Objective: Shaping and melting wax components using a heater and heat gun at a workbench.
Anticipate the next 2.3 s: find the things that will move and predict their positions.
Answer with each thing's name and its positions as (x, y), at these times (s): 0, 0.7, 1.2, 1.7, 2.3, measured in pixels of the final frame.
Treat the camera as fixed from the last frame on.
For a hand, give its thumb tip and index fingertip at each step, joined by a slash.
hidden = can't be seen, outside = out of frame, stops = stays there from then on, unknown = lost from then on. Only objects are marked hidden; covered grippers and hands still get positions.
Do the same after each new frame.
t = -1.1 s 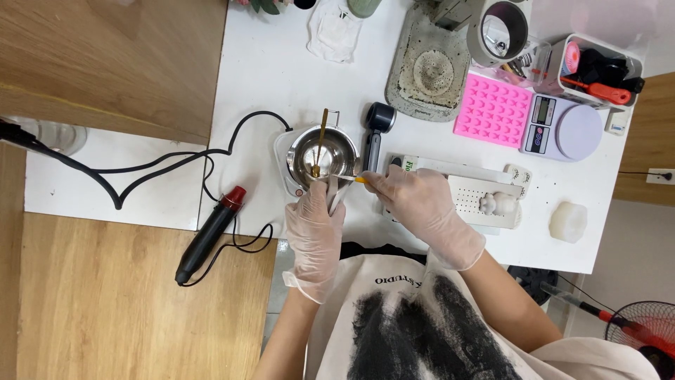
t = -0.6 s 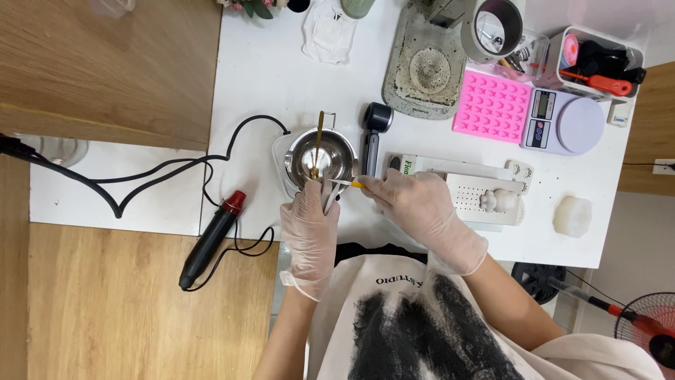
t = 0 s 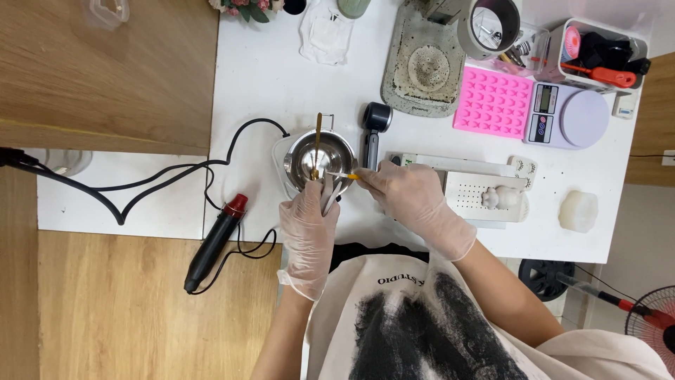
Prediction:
flat white rectangular wax piece: (326, 190) (309, 193) stops
left hand: (336, 204)/(322, 192) (316, 201)/(303, 191) (321, 205)/(310, 187) (320, 198)/(309, 189) (319, 195)/(309, 194)
right hand: (365, 186)/(357, 170) (365, 177)/(371, 168) (363, 186)/(361, 171) (366, 187)/(364, 174) (361, 183)/(360, 170)

